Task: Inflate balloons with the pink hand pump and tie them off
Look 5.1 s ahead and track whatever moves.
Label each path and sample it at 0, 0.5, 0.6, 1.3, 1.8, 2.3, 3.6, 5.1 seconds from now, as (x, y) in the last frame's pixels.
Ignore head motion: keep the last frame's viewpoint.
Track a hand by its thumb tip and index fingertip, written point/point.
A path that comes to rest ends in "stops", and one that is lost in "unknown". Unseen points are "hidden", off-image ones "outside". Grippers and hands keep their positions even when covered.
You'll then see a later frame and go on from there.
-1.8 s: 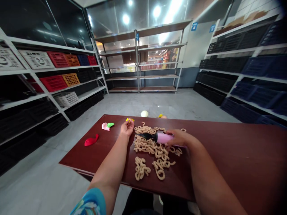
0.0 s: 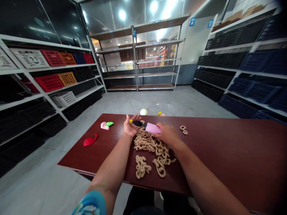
pink hand pump with black nozzle: (149, 127) (144, 125) (146, 126) (151, 125) (150, 126) (150, 125) (153, 125) (159, 118)
yellow balloon: (130, 121) (119, 128) (120, 127) (107, 123) (107, 124) (102, 123) (101, 123) (95, 102)
left hand: (128, 115)/(135, 117) (123, 118)/(124, 124) (124, 118)/(125, 124) (117, 116)/(118, 122) (118, 116)/(120, 123) (115, 115)/(116, 122) (117, 115)/(118, 122) (119, 98)/(120, 106)
right hand: (154, 133)/(158, 128) (152, 132)/(154, 123) (155, 131)/(157, 123) (165, 129)/(166, 124) (163, 131)/(165, 126) (164, 129)/(165, 125) (167, 128)/(167, 123) (169, 124)/(169, 117)

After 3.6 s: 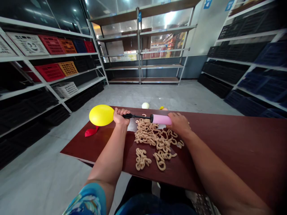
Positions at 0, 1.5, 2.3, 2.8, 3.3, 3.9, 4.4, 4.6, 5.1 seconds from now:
pink hand pump with black nozzle: (155, 119) (162, 112) (160, 111) (160, 113) (165, 111) (158, 112) (163, 112) (159, 113) (164, 112)
yellow balloon: (102, 115) (94, 93) (103, 95) (112, 98) (99, 96) (114, 98) (103, 100) (111, 100) (101, 97)
left hand: (118, 107)/(119, 115) (121, 89)/(121, 98) (127, 92)/(127, 101) (135, 95)/(136, 105) (124, 92)/(125, 100) (136, 97)/(135, 105) (126, 96)/(126, 102) (135, 98)/(134, 105) (126, 94)/(126, 102)
right hand: (169, 123)/(170, 118) (171, 119)/(172, 112) (171, 118)/(172, 112) (169, 119)/(171, 112) (176, 117)/(177, 112) (168, 119)/(170, 112) (175, 118)/(176, 111) (169, 119)/(171, 113) (175, 119)/(175, 111)

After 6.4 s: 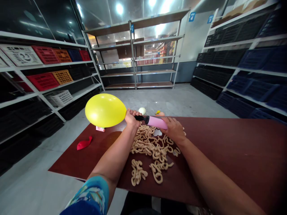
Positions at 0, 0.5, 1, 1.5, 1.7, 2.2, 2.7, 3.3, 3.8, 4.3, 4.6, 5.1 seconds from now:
pink hand pump with black nozzle: (151, 121) (156, 119) (151, 122) (156, 121) (152, 122) (156, 122) (156, 127) (164, 139) (160, 143) (156, 147) stops
yellow balloon: (106, 110) (91, 109) (108, 113) (98, 113) (106, 113) (94, 113) (108, 113) (112, 98) (166, 111) (196, 108) (191, 101) (193, 99)
left hand: (129, 108)/(130, 115) (118, 105)/(119, 112) (131, 110)/(131, 116) (123, 108)/(124, 114) (130, 110)/(131, 116) (121, 109)/(121, 114) (133, 112)/(134, 118) (134, 114)/(131, 119) unknown
right hand: (163, 128)/(162, 119) (170, 125)/(169, 117) (163, 128)/(162, 119) (167, 127)/(167, 120) (163, 129)/(162, 120) (169, 127)/(167, 119) (157, 132)/(156, 120) (157, 140)/(154, 132) (152, 133)/(150, 122) unknown

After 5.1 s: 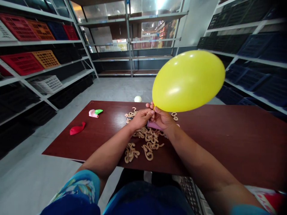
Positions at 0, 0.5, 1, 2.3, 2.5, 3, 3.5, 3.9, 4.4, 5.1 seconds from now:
yellow balloon: (188, 81) (127, 79) (130, 84) (154, 90) (155, 90) (158, 92) (164, 98) (167, 103) (146, 82) (157, 83)
beige tie string: hidden hidden (140, 115) (148, 110) (149, 109) (151, 107) (153, 109) (150, 111) (141, 105) (144, 108)
left hand: (154, 111)/(153, 118) (124, 95)/(128, 101) (126, 96)/(129, 101) (147, 107)/(148, 112) (148, 108)/(148, 113) (149, 108)/(148, 114) (153, 113)/(152, 119) (153, 109)/(152, 117) (143, 101)/(143, 109) (142, 102)/(144, 110)
right hand: (154, 108)/(152, 105) (139, 123)/(137, 117) (144, 115)/(142, 113) (158, 103)/(160, 103) (160, 102)/(162, 102) (165, 100)/(166, 99) (158, 104)/(158, 101) (160, 108)/(152, 101) unknown

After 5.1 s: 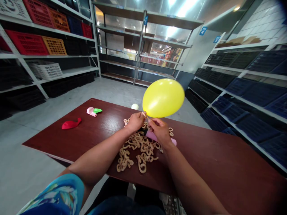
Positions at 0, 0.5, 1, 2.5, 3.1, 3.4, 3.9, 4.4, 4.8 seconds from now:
yellow balloon: (163, 98) (157, 100) (154, 101) (155, 100) (151, 100) (144, 105) (142, 107) (154, 96) (157, 100)
beige tie string: (146, 117) (147, 120) (149, 121) (149, 120) (152, 121) (156, 124) (156, 124) (154, 115) (153, 115)
left hand: (146, 112)/(145, 119) (146, 117)/(146, 121) (148, 120)/(147, 123) (148, 117)/(147, 122) (151, 119)/(150, 124) (156, 125)/(150, 131) (156, 125)/(150, 131) (152, 112)/(149, 116) (119, 107)/(115, 107)
right hand: (150, 120)/(149, 122) (150, 122)/(148, 122) (150, 122)/(151, 122) (150, 120)/(150, 119) (155, 118)/(156, 120) (158, 117)/(159, 120) (158, 117)/(158, 120) (155, 120)/(155, 117) (154, 121)/(153, 119)

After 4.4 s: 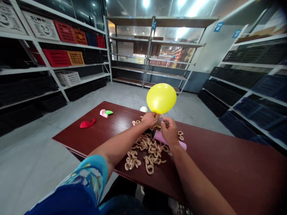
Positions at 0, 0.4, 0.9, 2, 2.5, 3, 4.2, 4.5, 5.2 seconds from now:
pink hand pump with black nozzle: (159, 136) (159, 136) (158, 138) (155, 125) (154, 125) (153, 123) (145, 125) (145, 124) (153, 124)
yellow balloon: (161, 99) (165, 103) (162, 117) hidden hidden hidden hidden hidden hidden
pale pink balloon: (104, 113) (104, 113) (102, 112) (133, 109) (134, 110) (133, 109) (121, 116) (119, 116) (108, 106)
left hand: (160, 115)/(157, 119) (128, 109)/(125, 109) (108, 117)/(106, 118) (132, 108)/(132, 109) (135, 109)/(134, 109) (131, 108)/(135, 111) (130, 105)/(131, 113) (125, 106)/(128, 114) (117, 101)/(119, 108)
right hand: (163, 122)/(163, 119) (162, 124)/(161, 121) (157, 126)/(161, 130) (158, 133)/(161, 128) (158, 133)/(161, 128) (157, 131)/(161, 127) (151, 134)/(155, 128) (154, 135)/(158, 128) (164, 133)/(167, 129)

